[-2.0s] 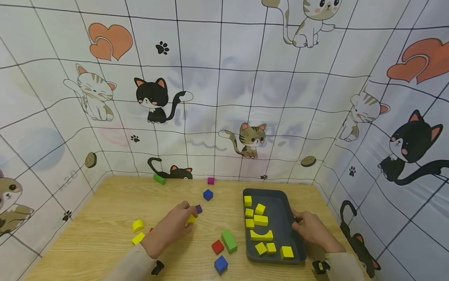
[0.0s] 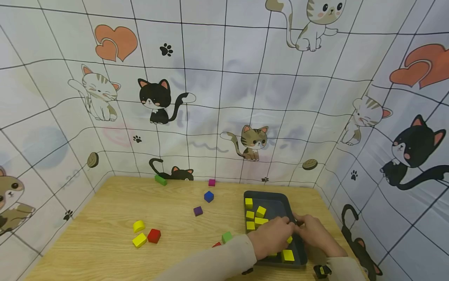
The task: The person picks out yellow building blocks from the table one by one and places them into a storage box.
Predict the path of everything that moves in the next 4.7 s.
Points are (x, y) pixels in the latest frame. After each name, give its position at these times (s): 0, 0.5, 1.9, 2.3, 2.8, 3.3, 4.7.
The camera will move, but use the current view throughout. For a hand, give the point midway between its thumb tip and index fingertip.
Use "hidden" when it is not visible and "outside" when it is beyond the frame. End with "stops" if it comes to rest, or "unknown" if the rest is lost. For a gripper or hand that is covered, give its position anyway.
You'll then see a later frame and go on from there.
yellow rounded block: (139, 226) (139, 226) (139, 226) (139, 225) (139, 224) (138, 225) (173, 214)
left hand: (294, 240) (294, 241) (209, 219) (170, 215) (148, 224) (145, 227) (180, 216)

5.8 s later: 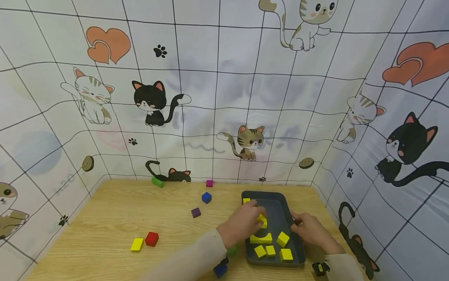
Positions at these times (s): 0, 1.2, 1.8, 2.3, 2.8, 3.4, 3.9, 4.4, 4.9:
yellow rounded block: (262, 219) (274, 231) stops
yellow flat rectangular block: (137, 244) (137, 244) (137, 244) (137, 244) (138, 242) (140, 240) (141, 239) (142, 236) (160, 228)
left hand: (268, 221) (279, 229) (250, 223) (198, 221) (161, 230) (148, 240) (148, 240) (149, 237) (168, 228)

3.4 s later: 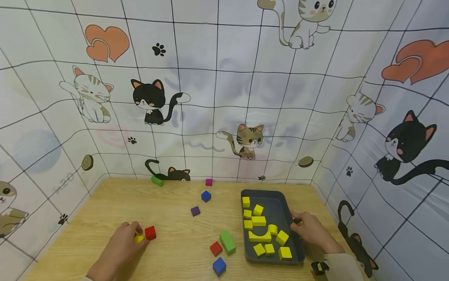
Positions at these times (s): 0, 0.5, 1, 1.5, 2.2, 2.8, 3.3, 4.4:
yellow flat rectangular block: (139, 238) (140, 238) (141, 235) (159, 226) (208, 216) (243, 220) (259, 225) (258, 230)
left hand: (147, 239) (147, 239) (148, 236) (167, 226) (216, 218) (251, 222) (266, 228) (264, 226)

